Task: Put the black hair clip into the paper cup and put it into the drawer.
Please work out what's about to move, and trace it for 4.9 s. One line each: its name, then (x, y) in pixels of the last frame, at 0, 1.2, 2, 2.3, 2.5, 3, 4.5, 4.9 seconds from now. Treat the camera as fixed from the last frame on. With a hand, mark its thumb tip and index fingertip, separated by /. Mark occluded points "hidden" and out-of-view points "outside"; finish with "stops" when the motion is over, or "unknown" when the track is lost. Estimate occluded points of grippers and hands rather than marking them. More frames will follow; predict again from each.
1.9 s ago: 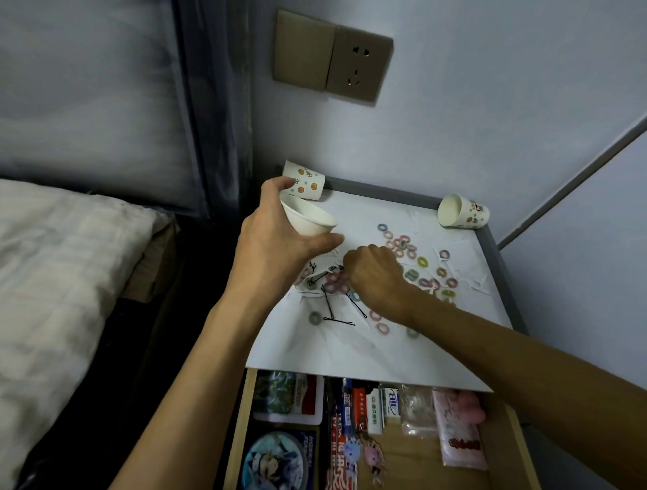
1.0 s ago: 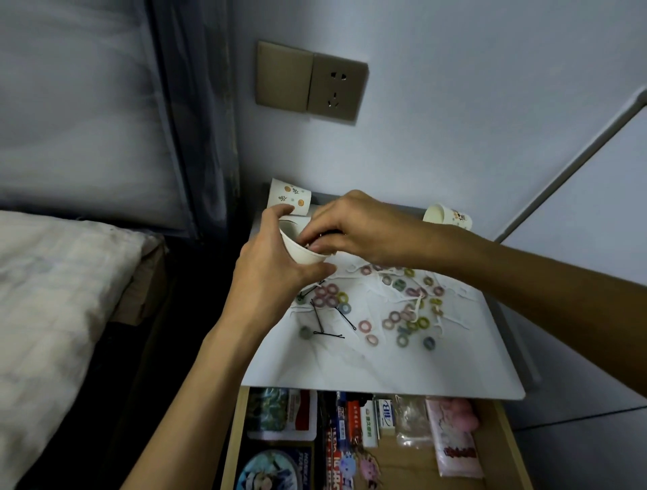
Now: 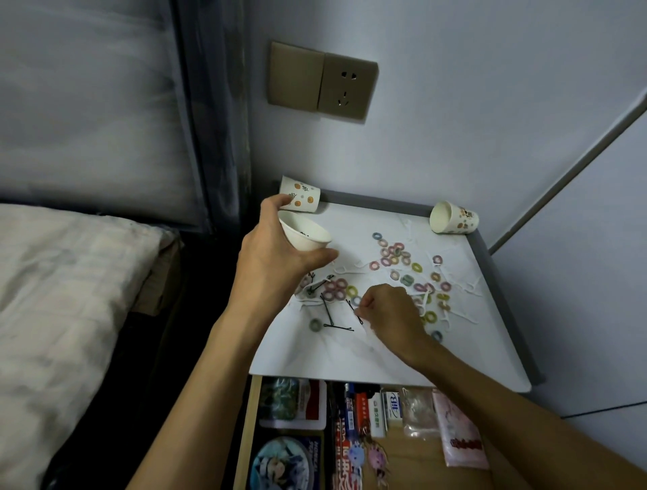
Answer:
white paper cup: (303, 233) (296, 233) (278, 226) (276, 229) (271, 229) (280, 230) (235, 217) (237, 216)
black hair clip: (328, 310) (328, 310) (323, 301) (322, 301) (330, 275) hidden hidden hidden
black hair clip: hidden hidden hidden hidden (314, 287) (314, 287) (313, 288) (330, 244)
left hand: (339, 250)/(294, 195) (332, 248)/(287, 193) (316, 237)/(267, 187) (314, 240)/(264, 188) (310, 242)/(260, 188) (314, 246)/(268, 186) (274, 224)/(218, 179) (277, 224)/(221, 178)
right hand: (361, 310)/(365, 317) (344, 337)/(343, 332) (337, 306)/(333, 309) (347, 302)/(336, 294) (344, 274)/(336, 272) (294, 207)/(286, 204) (318, 283)/(317, 281) (334, 250)/(334, 246)

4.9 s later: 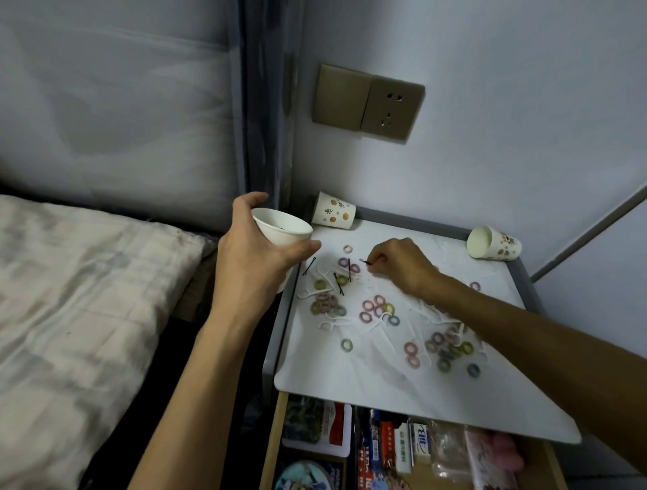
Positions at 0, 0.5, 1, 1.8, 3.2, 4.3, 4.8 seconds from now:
white paper cup: (281, 230) (280, 231) (294, 233) (294, 234) (265, 226) (291, 233) (337, 248)
black hair clip: (350, 269) (355, 275) (375, 260) hidden hidden hidden hidden
black hair clip: (309, 266) (309, 266) hidden hidden (310, 264) (323, 241) hidden
left hand: (320, 241)/(267, 193) (318, 242)/(266, 193) (332, 245)/(281, 194) (328, 254)/(285, 193) (303, 240)/(251, 187) (323, 250)/(277, 194) (369, 275)/(333, 204)
right hand: (368, 268)/(368, 264) (356, 267)/(361, 259) (386, 265)/(389, 269) (329, 202)/(325, 204) (323, 253)/(315, 252) (332, 239)/(328, 241) (348, 231)/(345, 229)

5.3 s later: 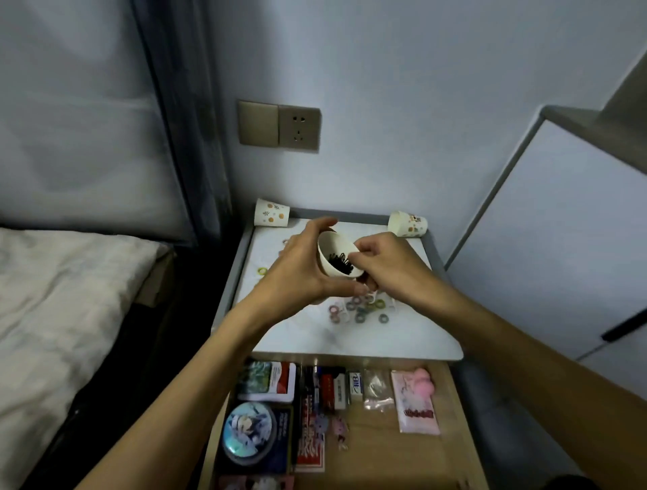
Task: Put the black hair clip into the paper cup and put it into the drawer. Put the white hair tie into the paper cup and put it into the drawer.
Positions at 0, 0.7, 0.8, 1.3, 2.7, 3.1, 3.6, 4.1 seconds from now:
white paper cup: (340, 257) (448, 452) (456, 475) outside hidden hidden (423, 439) (423, 439)
patterned paper cup: (407, 224) (407, 224) (407, 224) (407, 224) (401, 226) (385, 218) (316, 271) (320, 275)
left hand: (370, 284)/(339, 221) (403, 421)/(410, 424) (411, 437)/(418, 438) (435, 457)/(439, 458) (311, 270)/(316, 268) (319, 275)/(314, 262) (330, 288)/(294, 239) (331, 290)/(300, 246)
right hand: (354, 257)/(359, 272) (459, 405)/(455, 418) (479, 414)/(474, 430) (478, 431)/(471, 439) (404, 234)/(405, 227) (385, 230)/(395, 226) (356, 247)/(348, 245) (407, 258)/(409, 256)

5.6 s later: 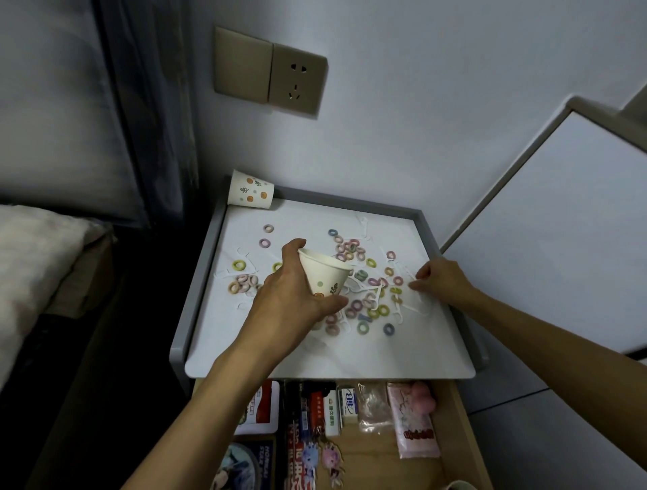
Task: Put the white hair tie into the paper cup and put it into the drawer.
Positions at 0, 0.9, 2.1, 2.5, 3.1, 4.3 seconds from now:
patterned paper cup: (325, 274) (325, 275) (334, 274) (340, 280) stops
white floss pick: (412, 309) (412, 309) (412, 309) (400, 305) (413, 302) hidden
left hand: (347, 297)/(305, 236) (345, 299)/(306, 237) (360, 308)/(330, 240) (364, 311)/(336, 242) stops
right hand: (409, 285)/(418, 281) (417, 285)/(425, 285) (379, 272)/(385, 277) (398, 310)/(405, 305) (424, 314)/(400, 296) (406, 262)/(410, 256)

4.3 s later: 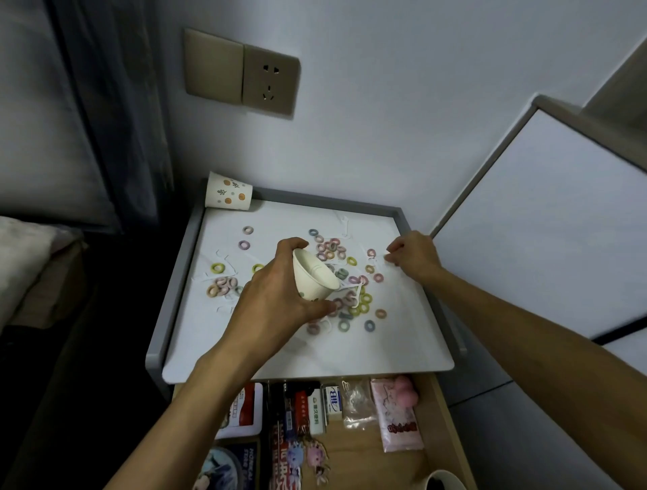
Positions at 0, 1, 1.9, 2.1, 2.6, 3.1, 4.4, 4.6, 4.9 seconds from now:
patterned paper cup: (314, 276) (307, 271) (298, 270) (292, 265) (288, 262) (291, 263) (297, 264) stops
white floss pick: (384, 265) (388, 269) (307, 253) hidden hidden hidden hidden hidden hidden
left hand: (339, 304)/(309, 240) (331, 299)/(300, 235) (318, 295)/(292, 233) (312, 291)/(282, 228) (311, 288)/(280, 226) (313, 290)/(282, 227) (320, 290)/(290, 228) stops
right hand: (385, 259)/(389, 252) (389, 272)/(400, 272) (297, 251)/(285, 247) (346, 226)/(345, 231) (366, 265)/(382, 263) (379, 249)/(381, 254) (385, 262)/(386, 264) (384, 271)/(387, 271) (387, 269)/(390, 272)

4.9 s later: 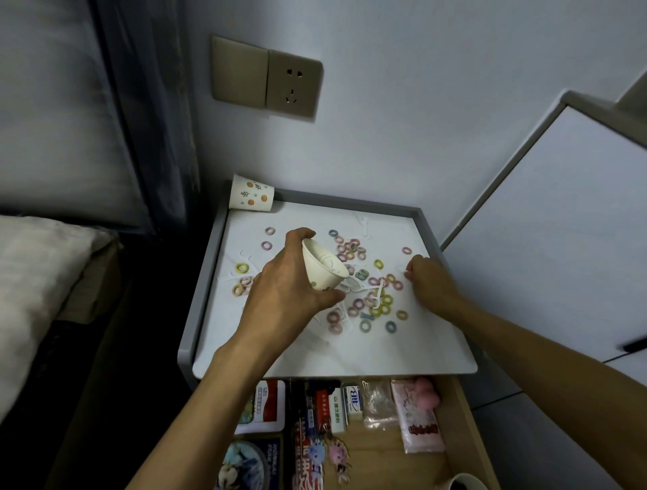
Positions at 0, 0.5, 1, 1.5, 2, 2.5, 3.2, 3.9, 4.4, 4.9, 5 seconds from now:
patterned paper cup: (323, 266) (320, 265) (321, 266) (322, 265) (325, 269) (319, 264) (318, 263) (316, 261) (314, 263) (290, 248) (285, 247)
white floss pick: (379, 295) (376, 295) (377, 298) (393, 267) (358, 239) hidden hidden hidden hidden hidden hidden
left hand: (346, 293)/(316, 233) (346, 291)/(313, 231) (346, 291)/(313, 232) (346, 291)/(315, 233) (348, 296)/(317, 234) (342, 293)/(312, 233) (342, 290)/(310, 231) (339, 287)/(306, 230) (341, 290)/(307, 230) (319, 275)/(280, 217) (314, 272)/(275, 215)
right hand: (408, 270)/(411, 273) (380, 294)/(376, 289) (384, 299)/(381, 295) (397, 269)/(389, 265) (362, 244)/(351, 238) (374, 277)/(371, 274) (379, 286)/(366, 276) (378, 275)/(385, 271) (391, 285)/(391, 276) (375, 222)/(383, 223) (368, 223)/(379, 220)

